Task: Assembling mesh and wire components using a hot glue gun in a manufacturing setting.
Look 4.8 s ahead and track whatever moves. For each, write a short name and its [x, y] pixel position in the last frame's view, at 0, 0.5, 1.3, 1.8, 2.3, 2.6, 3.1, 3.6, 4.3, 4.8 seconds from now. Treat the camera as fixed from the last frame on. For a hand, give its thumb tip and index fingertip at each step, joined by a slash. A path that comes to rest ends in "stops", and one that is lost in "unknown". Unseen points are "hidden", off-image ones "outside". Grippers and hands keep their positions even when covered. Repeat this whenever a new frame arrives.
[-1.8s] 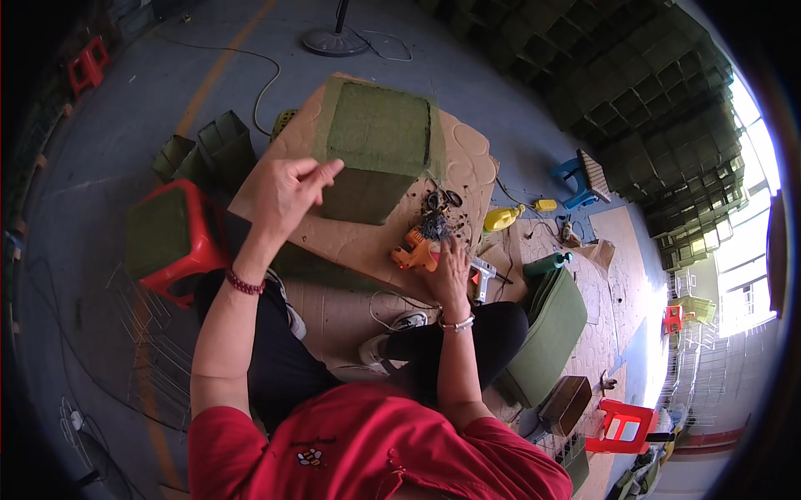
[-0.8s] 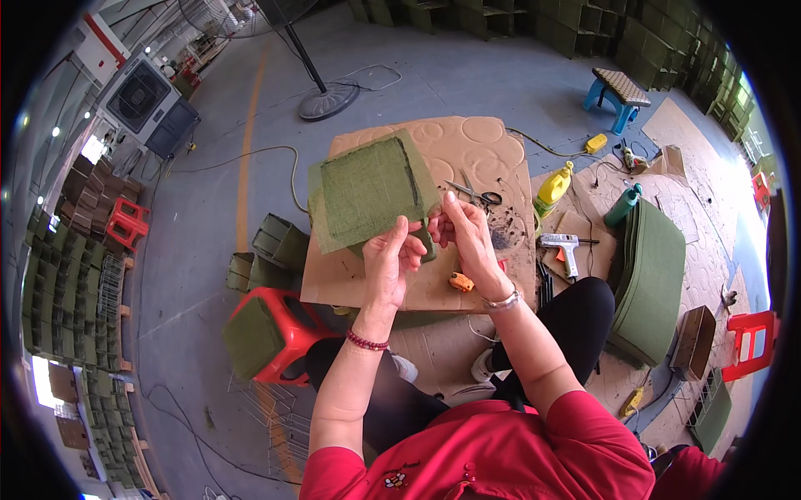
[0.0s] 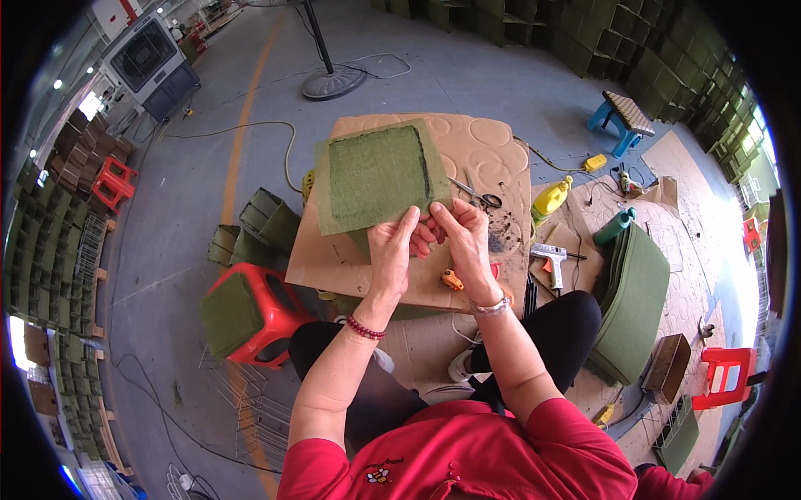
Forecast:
green fabric box with mesh panel: [378, 186] [379, 183] [376, 184] [373, 184] [368, 184] [367, 184] [363, 185] [368, 182] [392, 209] [383, 213]
left hand: [415, 208]/[428, 218] [415, 209]/[429, 221] [393, 215]/[408, 224] [391, 213]/[407, 226] [370, 218]/[386, 234] [369, 219]/[385, 233] [353, 216]/[372, 233] [343, 216]/[357, 230] [393, 287]/[394, 300] [366, 267]/[351, 202]
right hand: [435, 205]/[432, 218] [434, 206]/[432, 219] [412, 209]/[415, 229] [414, 209]/[417, 228] [391, 213]/[391, 232] [391, 213]/[395, 231] [373, 217]/[375, 235] [365, 216]/[367, 232] [439, 192]/[431, 193] [469, 157]/[452, 133]

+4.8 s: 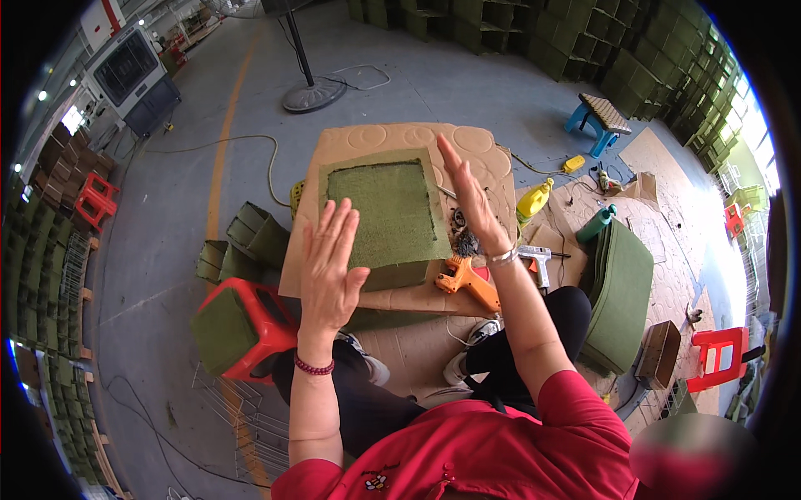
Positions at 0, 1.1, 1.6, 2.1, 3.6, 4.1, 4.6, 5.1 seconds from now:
left hand: [374, 271]/[353, 209] [390, 262]/[371, 218] [335, 199]/[341, 163] [363, 155]/[351, 183] [368, 172]/[363, 168] [378, 167]/[372, 165] [398, 167]/[398, 161] [405, 164]/[402, 161]
right hand: [463, 163]/[444, 141] [464, 260]/[478, 242] [386, 147]/[385, 108] [370, 168]/[375, 163] [483, 288]/[490, 276] [468, 294]/[483, 279] stops

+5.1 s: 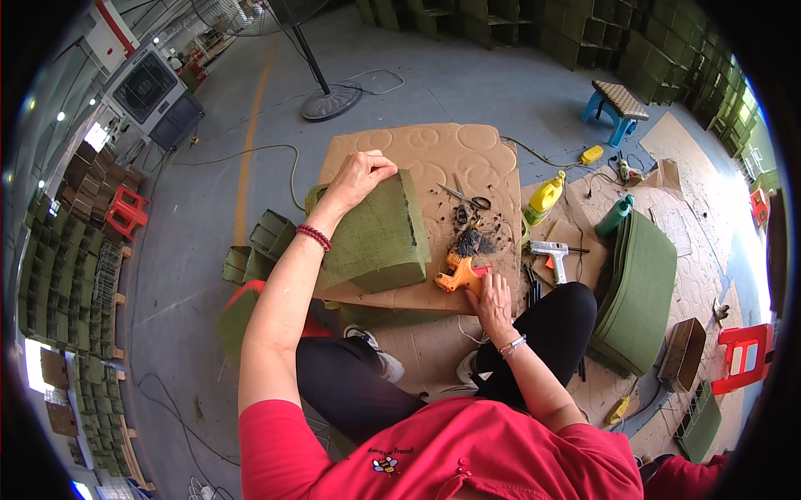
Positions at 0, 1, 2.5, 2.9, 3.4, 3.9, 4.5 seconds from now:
left hand: [392, 172]/[390, 169] [368, 178]/[369, 173] [365, 173]/[360, 174] [342, 180]/[341, 178] [342, 184]/[343, 183] [322, 229]/[318, 213] [326, 227]/[311, 210]
right hand: [470, 293]/[484, 278] [395, 165]/[396, 164] [385, 170]/[373, 171] [420, 161]/[409, 160] [390, 172]/[391, 168] [400, 159]/[391, 171] [401, 182]/[396, 180]

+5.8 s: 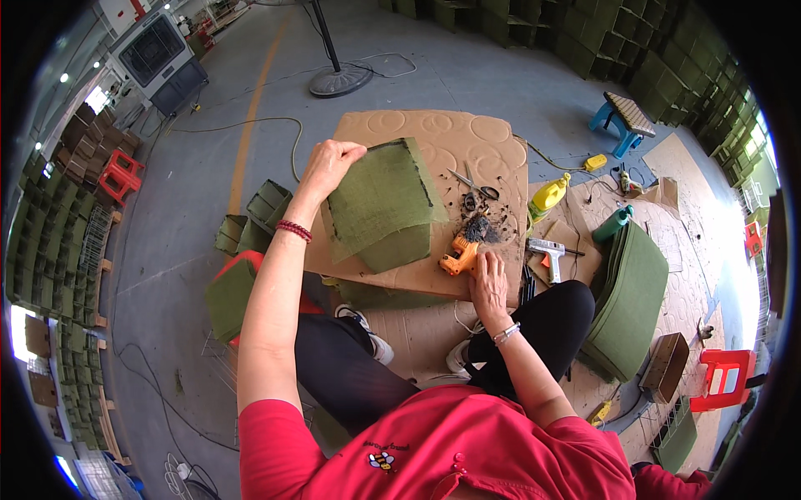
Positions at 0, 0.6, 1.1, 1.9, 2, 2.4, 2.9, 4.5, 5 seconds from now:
orange hot glue gun: [464, 255] [534, 259] [424, 302] [398, 297] [400, 294] [397, 295] [406, 294] [432, 287] [444, 286]
left hand: [364, 149]/[359, 150] [368, 231]/[371, 219] [348, 220]/[354, 202] [343, 223]/[348, 208] [343, 222]/[348, 207] unknown
right hand: [474, 279]/[482, 253] [505, 274]/[507, 263] [414, 325]/[418, 313] [397, 319]/[400, 309] [399, 318]/[401, 308] [398, 319]/[399, 308] [410, 315]/[410, 306] [439, 306]/[439, 299] [451, 300]/[450, 290]

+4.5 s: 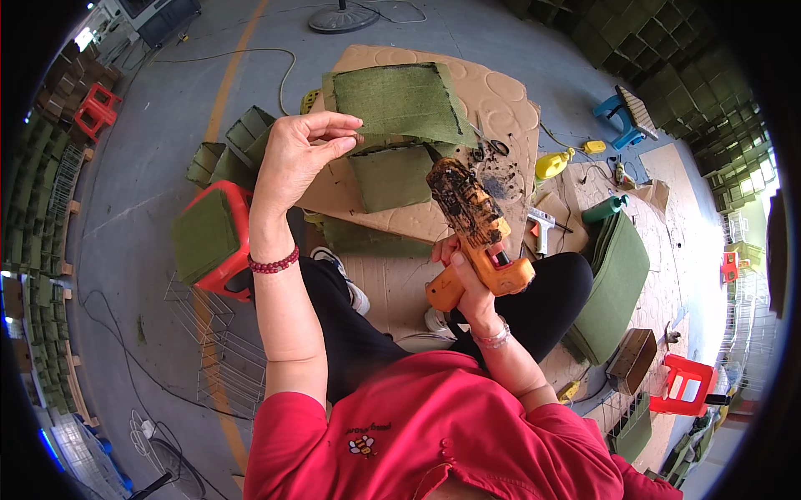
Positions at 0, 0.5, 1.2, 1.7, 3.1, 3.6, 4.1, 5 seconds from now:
green fabric box with mesh panel: [393, 125] [392, 127] [388, 143] stops
orange hot glue gun: [477, 227] [489, 229] [392, 272] [357, 288] [363, 283] [351, 287] stops
right hand: [451, 256]/[450, 248] [464, 251]/[462, 240] [484, 243]/[481, 230] [475, 249]/[472, 235] [471, 250]/[468, 238] [455, 256]/[451, 241] [458, 256]/[454, 241] [422, 260]/[419, 244]

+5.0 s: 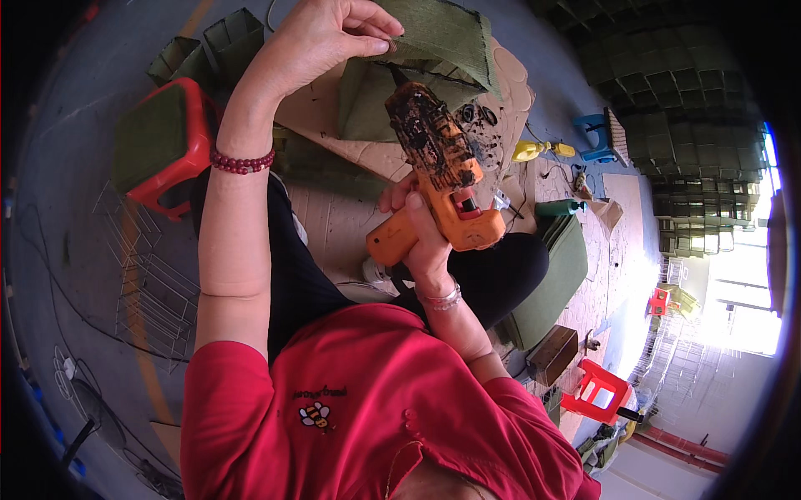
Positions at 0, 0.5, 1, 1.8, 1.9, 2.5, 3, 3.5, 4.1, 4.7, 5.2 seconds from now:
green fabric box with mesh panel: [414, 60] [414, 62] [414, 61] [422, 62] [425, 62] [437, 56] [432, 52] [434, 48] stops
orange hot glue gun: [441, 172] [455, 179] [473, 179] [474, 162] [488, 168] stops
left hand: [387, 43]/[396, 35] [385, 44]/[394, 35] [379, 44]/[388, 33] [373, 61]/[385, 47] [369, 74]/[374, 58] [462, 82]/[457, 108] [453, 101]/[453, 114] [441, 100]/[441, 111] [426, 90]/[426, 111] [398, 82]/[406, 103] [385, 83]/[393, 107]
right hand: [408, 197]/[406, 179] [425, 200]/[420, 184] [438, 201]/[436, 185] [463, 175]/[485, 159] [472, 172]/[493, 155] [480, 100]/[471, 110] [467, 104]/[461, 113] [462, 106]/[453, 110] [439, 94]/[429, 110] [415, 89]/[406, 100] [408, 93]/[397, 104]

